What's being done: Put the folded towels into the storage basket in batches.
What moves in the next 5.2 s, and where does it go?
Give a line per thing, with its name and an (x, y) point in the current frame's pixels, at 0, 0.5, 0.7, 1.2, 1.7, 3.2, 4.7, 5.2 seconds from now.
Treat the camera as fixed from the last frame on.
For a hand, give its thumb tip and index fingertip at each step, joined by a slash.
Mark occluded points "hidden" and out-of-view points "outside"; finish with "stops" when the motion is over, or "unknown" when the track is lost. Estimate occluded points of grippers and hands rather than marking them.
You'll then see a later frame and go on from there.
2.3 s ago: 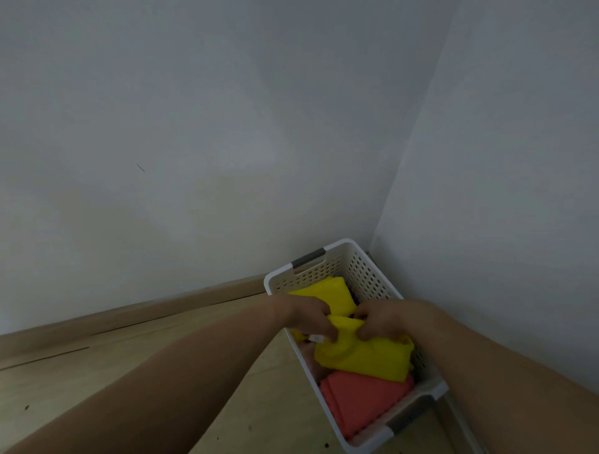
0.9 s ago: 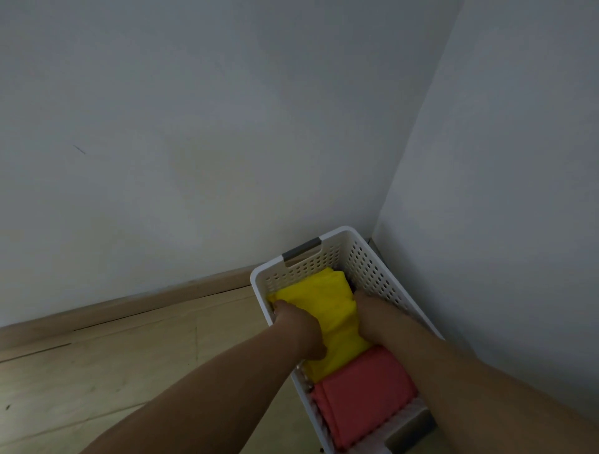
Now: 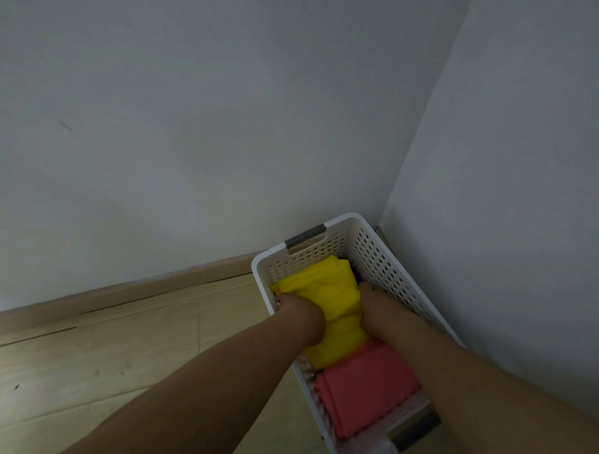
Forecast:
yellow folded towel: (338, 328) (350, 324) stops
left hand: (311, 333)/(306, 315) (320, 282)/(306, 265) unknown
right hand: (368, 311)/(363, 293) (390, 321)/(391, 275) unknown

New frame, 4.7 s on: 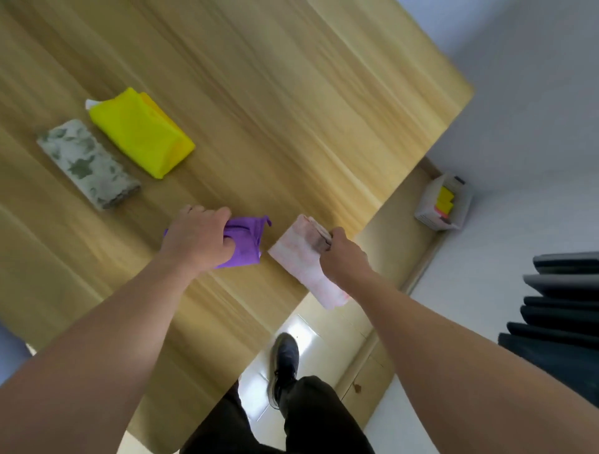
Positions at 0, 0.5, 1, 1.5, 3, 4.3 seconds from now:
purple folded towel: (236, 241) (436, 239) (525, 201) (570, 126) (465, 185) (451, 195)
pale pink striped towel: (307, 259) (455, 288) (511, 254) (557, 171) (444, 202) (432, 210)
left hand: (224, 236)/(219, 231) (407, 232)/(405, 225) (495, 192)/(492, 191) (540, 122)/(538, 131) (462, 180)/(462, 182) (451, 191)/(450, 193)
right hand: (334, 250)/(330, 246) (467, 289)/(454, 289) (526, 256)/(510, 251) (571, 179)/(558, 178) (450, 202)/(449, 203) (442, 211)/(449, 213)

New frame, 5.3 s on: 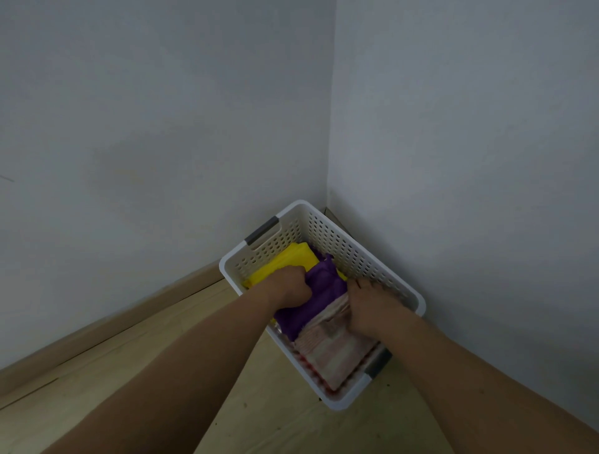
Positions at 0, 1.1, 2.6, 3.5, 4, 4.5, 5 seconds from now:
purple folded towel: (314, 297) (303, 295) stops
pale pink striped towel: (335, 344) (346, 336) stops

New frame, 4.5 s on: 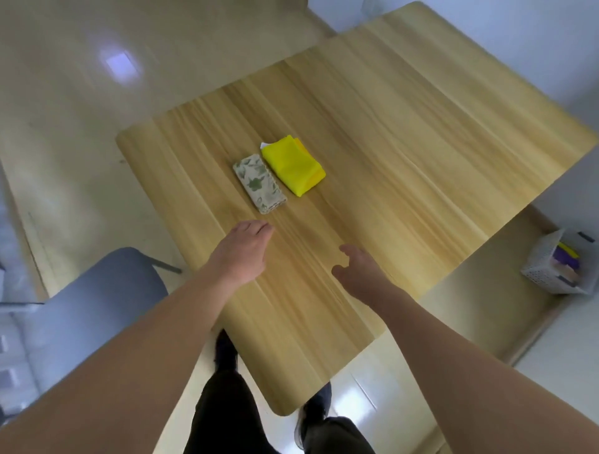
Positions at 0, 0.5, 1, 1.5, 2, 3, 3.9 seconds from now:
green leaf-patterned towel: (259, 183) (267, 192) (269, 206) (407, 323) (583, 443) outside outside
yellow folded towel: (293, 165) (292, 163) (314, 197) (442, 391) outside outside outside
left hand: (261, 244)/(272, 220) (259, 177)/(279, 170) (271, 192)/(275, 188) (413, 309)/(409, 305) outside/(592, 424) outside outside
right hand: (335, 265)/(340, 244) (301, 171)/(323, 160) (324, 193)/(333, 192) (482, 412)/(469, 393) outside outside outside

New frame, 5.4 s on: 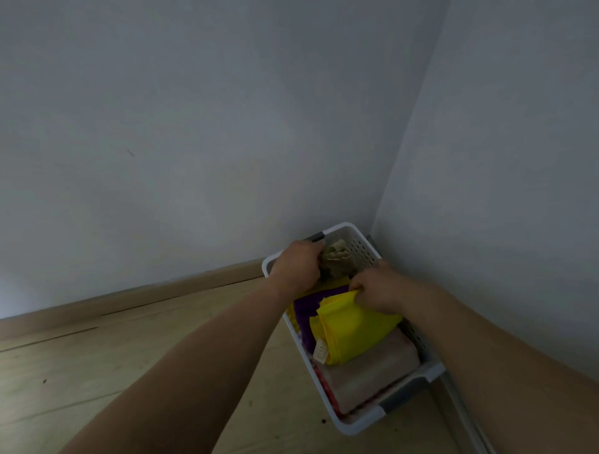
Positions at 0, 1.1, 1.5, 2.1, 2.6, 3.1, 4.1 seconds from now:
green leaf-patterned towel: (334, 260) (340, 272) (331, 274) hidden hidden hidden hidden
yellow folded towel: (354, 327) (363, 335) (356, 316) (326, 275) (325, 273) (322, 274) (332, 273)
left hand: (314, 257)/(321, 255) (324, 274)/(323, 264) (340, 317)/(333, 294) (298, 266)/(297, 264) (309, 290)/(313, 282) (303, 296)/(310, 277) (313, 278)/(311, 267)
right hand: (356, 293)/(345, 294) (367, 296)/(357, 298) (360, 283)/(348, 281) (353, 248)/(341, 243) (347, 247)/(339, 245) (345, 274)/(331, 255) (358, 275)/(350, 253)

